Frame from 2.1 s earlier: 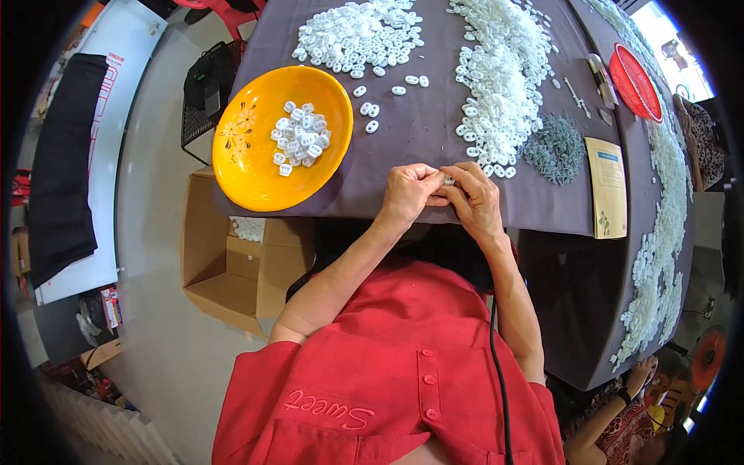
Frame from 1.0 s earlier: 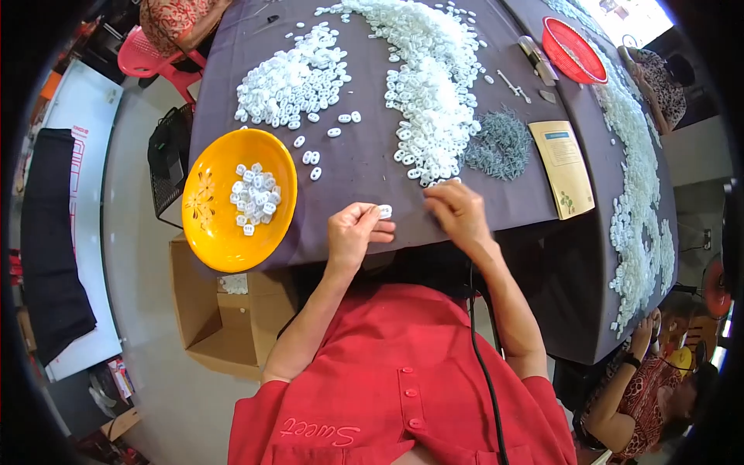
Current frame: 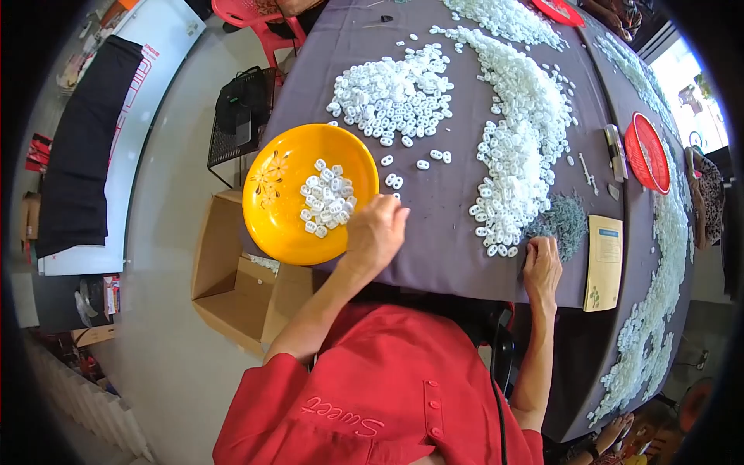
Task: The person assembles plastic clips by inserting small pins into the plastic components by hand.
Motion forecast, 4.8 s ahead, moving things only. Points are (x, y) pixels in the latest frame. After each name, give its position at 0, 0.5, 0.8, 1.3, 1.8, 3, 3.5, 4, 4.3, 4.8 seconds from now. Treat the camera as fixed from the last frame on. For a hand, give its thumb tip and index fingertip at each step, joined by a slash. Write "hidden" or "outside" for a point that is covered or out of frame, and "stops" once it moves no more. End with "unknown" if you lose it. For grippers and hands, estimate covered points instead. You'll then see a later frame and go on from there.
left hand: (403, 209)/(394, 208) (429, 208)/(425, 200) (447, 180)/(443, 171) (455, 173)/(452, 168) (474, 154)/(470, 154) (509, 250)/(506, 254) (510, 253)/(506, 256) (514, 250)/(511, 250) (513, 248)/(508, 251) (504, 238)/(503, 245)
right hand: (534, 246)/(536, 243) (536, 247)/(537, 246) (536, 250)/(538, 248) (535, 257)/(537, 250) (534, 254)/(535, 246) (516, 255)/(521, 247) (517, 256)/(522, 248) (517, 256)/(527, 246) (514, 254)/(526, 245) (533, 251)/(539, 247)

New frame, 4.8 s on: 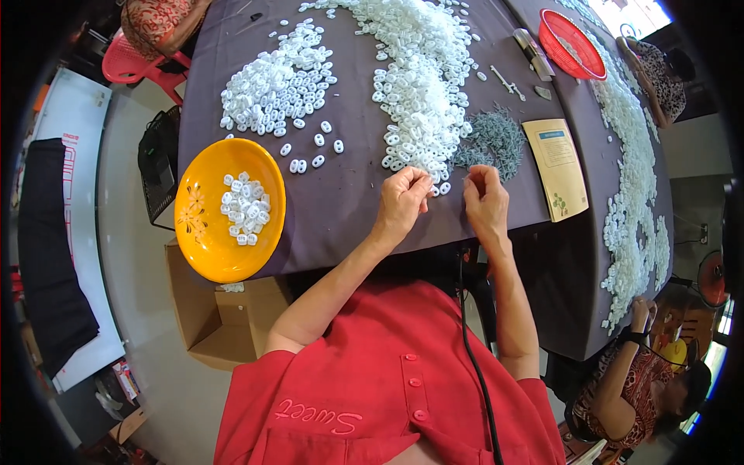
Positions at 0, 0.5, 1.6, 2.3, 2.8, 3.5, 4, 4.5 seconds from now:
white oval two-hole clip shell: (338, 145) (338, 145) (338, 145) (338, 145) (338, 145) (353, 158) (365, 169) (362, 174)
small translucent plastic insert: hidden (417, 193) hidden (382, 191) (337, 186) (348, 183) (360, 181) (356, 184)
small gray metal pin: hidden (419, 190) (405, 190) (379, 188) (342, 183) (353, 180) (363, 181) hidden
left hand: (429, 177)/(431, 185) (415, 184)/(419, 192) (399, 188)/(403, 187) (381, 192)/(385, 192) (339, 186)/(342, 186) (346, 184)/(350, 184) (355, 180)/(359, 180) (354, 181)/(358, 182)
right hand: (468, 180)/(473, 174) (425, 192)/(421, 188) (412, 190)/(411, 189) (391, 190)/(390, 192) (360, 158)/(349, 153) (377, 156)/(371, 149) (373, 169)/(369, 162) (369, 173)/(366, 166)

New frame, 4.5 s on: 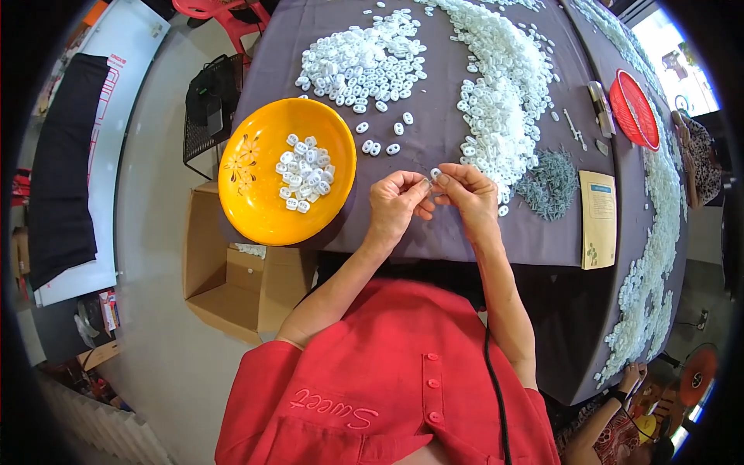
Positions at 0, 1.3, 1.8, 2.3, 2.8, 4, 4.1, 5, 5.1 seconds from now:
white oval two-hole clip shell: (436, 174) (439, 182) (439, 182) (438, 181) (435, 183) (444, 189) stops
left hand: (426, 179)/(428, 181) (430, 187)/(430, 191) (431, 186)/(431, 190) (431, 188)/(430, 191) (430, 185)/(435, 187) (440, 185)/(443, 190) (439, 186)/(443, 190) (433, 184)/(441, 190) (433, 185)/(441, 191)
right hand: (442, 176)/(439, 168) (445, 185)/(442, 176) (445, 185)/(442, 177) (444, 185)/(442, 176) (443, 185)/(440, 178) (446, 199)/(446, 180) (445, 199)/(445, 180) (443, 201)/(441, 186) (445, 201)/(442, 186)

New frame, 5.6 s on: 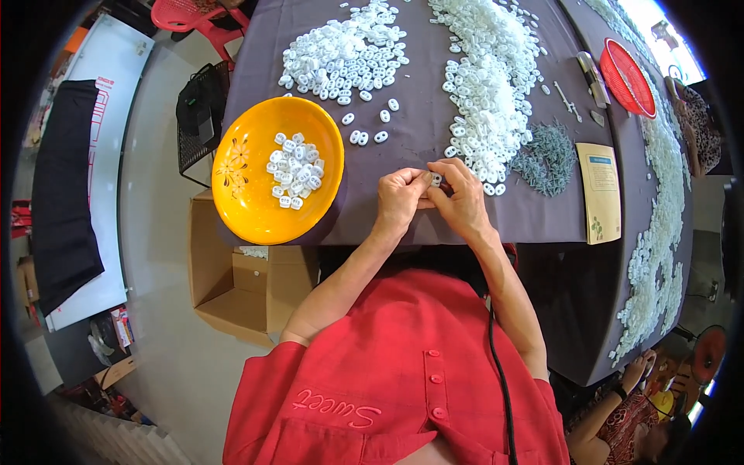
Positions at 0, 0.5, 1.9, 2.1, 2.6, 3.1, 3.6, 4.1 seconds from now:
left hand: (428, 170)/(434, 176) (423, 171)/(430, 177) (293, 170)/(293, 183) (319, 155)/(313, 164) (393, 140)/(387, 136) (395, 115)/(381, 100) (392, 87)/(386, 75) (451, 104)/(452, 100)
right hand: (433, 188)/(434, 168) (431, 186)/(431, 171) (521, 183)/(524, 184) (521, 186)/(525, 187) (521, 187)/(521, 183) stops

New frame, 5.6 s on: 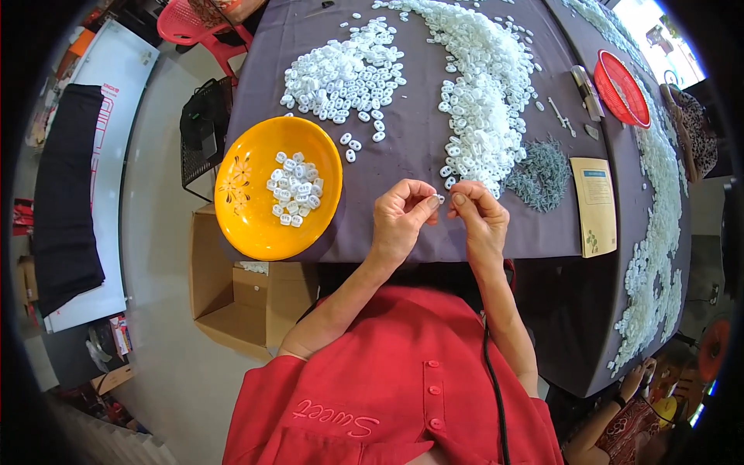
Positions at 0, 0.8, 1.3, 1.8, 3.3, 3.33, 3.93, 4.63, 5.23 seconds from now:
white oval two-hole clip shell: hidden hidden hidden hidden (448, 191) (448, 191) (438, 195) (430, 198) (433, 199)
right hand: (457, 195)/(454, 187) (453, 201)/(454, 192) (445, 201)/(444, 195) (440, 209)/(442, 183) (455, 195)/(450, 184) (455, 195)/(450, 184) (446, 197)/(441, 187) (437, 199)/(434, 190) (435, 209)/(436, 191)

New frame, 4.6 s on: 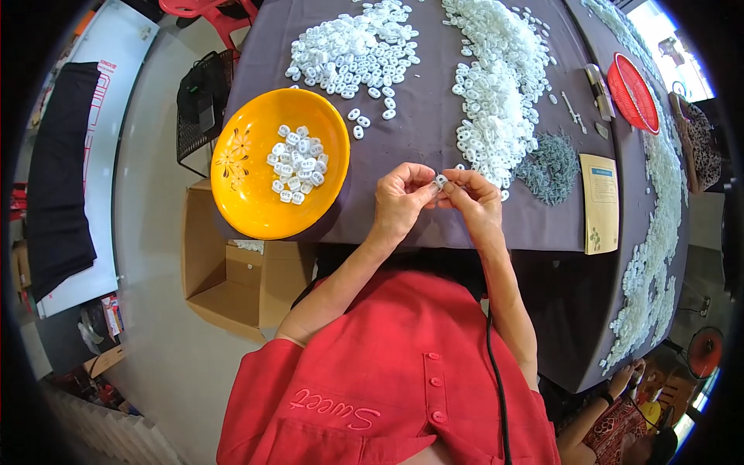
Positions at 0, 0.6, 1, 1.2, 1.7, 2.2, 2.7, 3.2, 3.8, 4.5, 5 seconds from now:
right hand: (447, 183)/(443, 174) (444, 193)/(445, 174) (440, 192)/(441, 170) stops

